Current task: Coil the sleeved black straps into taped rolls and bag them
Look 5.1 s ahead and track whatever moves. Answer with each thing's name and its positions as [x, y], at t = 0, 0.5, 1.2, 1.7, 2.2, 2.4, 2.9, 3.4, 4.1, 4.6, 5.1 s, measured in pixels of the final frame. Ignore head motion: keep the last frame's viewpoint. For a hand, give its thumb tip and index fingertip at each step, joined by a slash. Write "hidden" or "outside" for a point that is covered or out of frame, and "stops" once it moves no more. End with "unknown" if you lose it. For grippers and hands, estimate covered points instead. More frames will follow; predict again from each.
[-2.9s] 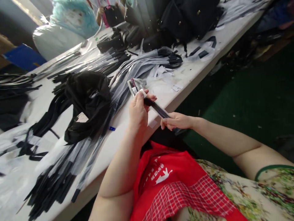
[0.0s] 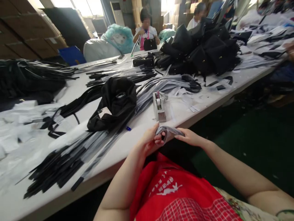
black strap in clear sleeve: [167, 130] [165, 125] [168, 136] [169, 161] [169, 150] [168, 155] [171, 167] [168, 166] [166, 167] [167, 167] [171, 165]
white paper strip: [172, 112] [172, 112] [172, 112] [172, 112] [172, 112] [172, 112] [171, 113] [170, 136] [167, 162] [169, 155] [169, 157]
left hand: [159, 121]/[165, 134] [160, 116]/[167, 118] [175, 141]/[171, 146] [165, 142]/[171, 157] [161, 138]/[166, 140] [166, 142]/[168, 146] [169, 154]/[172, 158] [161, 151]/[168, 156] [163, 151]/[170, 156] [162, 156]/[169, 158] [170, 161]/[171, 164]
right hand: [175, 135]/[172, 134] [169, 136]/[167, 145] [185, 124]/[179, 136] [167, 153]/[171, 159] [167, 143]/[170, 150] [164, 147]/[168, 154] [172, 116]/[174, 115] [181, 137]/[180, 139] [171, 164]/[175, 166] [169, 160]/[174, 159] [165, 150]/[166, 155]

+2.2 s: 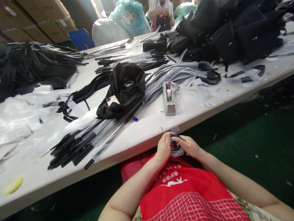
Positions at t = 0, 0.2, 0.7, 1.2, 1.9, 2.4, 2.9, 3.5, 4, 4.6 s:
black strap in clear sleeve: [176, 147] [175, 151] [177, 163] [173, 161] [172, 162] [174, 163] [178, 161] [177, 162] [176, 165] [168, 156]
white paper strip: [183, 106] [183, 106] [182, 107] [181, 133] [175, 160] [179, 153] [178, 156] [174, 154] [173, 157] [167, 150]
left hand: [169, 133]/[174, 136] [174, 138]/[176, 141] [177, 150]/[179, 154] [168, 146]/[175, 152] [170, 147]/[177, 152] [169, 151]/[176, 154] [178, 158]/[177, 161] [174, 154]/[171, 158] [177, 158]/[171, 155] [169, 149]/[170, 147]
right hand: [175, 139]/[177, 146] [171, 142]/[175, 150] [182, 110]/[184, 109] [192, 135]/[190, 136] [178, 161]/[182, 164] [176, 157]/[181, 157] [172, 146]/[173, 150] [175, 151]/[175, 156] [173, 157]/[175, 159] [178, 155]/[165, 147]

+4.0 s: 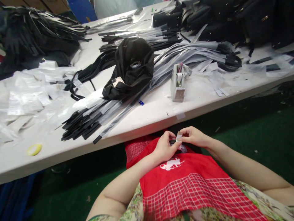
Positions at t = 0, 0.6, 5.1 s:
black strap in clear sleeve: [179, 147] [174, 138] hidden
white paper strip: [179, 139] [173, 131] hidden
left hand: [181, 141]/[175, 138] [175, 132]/[175, 130] unknown
right hand: [177, 140]/[179, 142] [182, 138]/[170, 130] outside

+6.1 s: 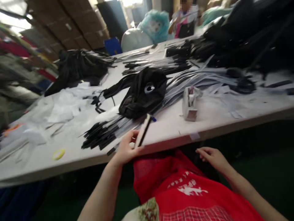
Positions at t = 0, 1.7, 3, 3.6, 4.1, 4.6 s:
black strap in clear sleeve: hidden hidden [161, 101] [274, 151] [223, 153] [209, 159]
black fabric bag: [144, 93] [139, 96] [130, 94] stops
phone in pale case: [143, 131] [165, 120] stops
left hand: [144, 141]/[140, 134] [124, 102]/[125, 100] [158, 106]/[157, 104] [199, 177]/[194, 173] [209, 170]/[203, 185] [190, 172]/[182, 179]

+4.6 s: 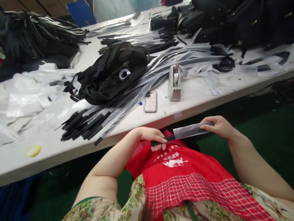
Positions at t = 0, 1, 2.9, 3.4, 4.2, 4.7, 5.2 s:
black strap in clear sleeve: [189, 131] [204, 116] hidden hidden [180, 107] [197, 115] [182, 109]
left hand: [171, 143]/[165, 149] [188, 131]/[183, 133] unknown
right hand: [199, 127]/[199, 128] [212, 111]/[210, 126] outside outside [188, 123]/[185, 120] [201, 115]/[195, 121] [193, 106]/[180, 115]

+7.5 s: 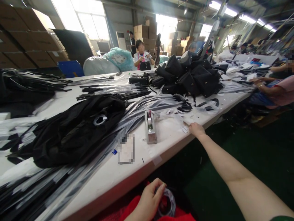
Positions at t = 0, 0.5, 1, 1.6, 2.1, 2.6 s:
white paper strip: [187, 124] [186, 123] [188, 126] [163, 134] [175, 176] [173, 203]
left hand: [166, 184]/[165, 192] [166, 184]/[165, 193] [165, 184]/[167, 192] [164, 184]/[166, 192] [159, 181]/[167, 189] [159, 182]/[167, 189]
right hand: [190, 126]/[190, 127] [190, 126]/[188, 125] [193, 129]/[192, 130] [168, 138]/[166, 138] [187, 179]/[185, 179] [187, 206]/[181, 214]

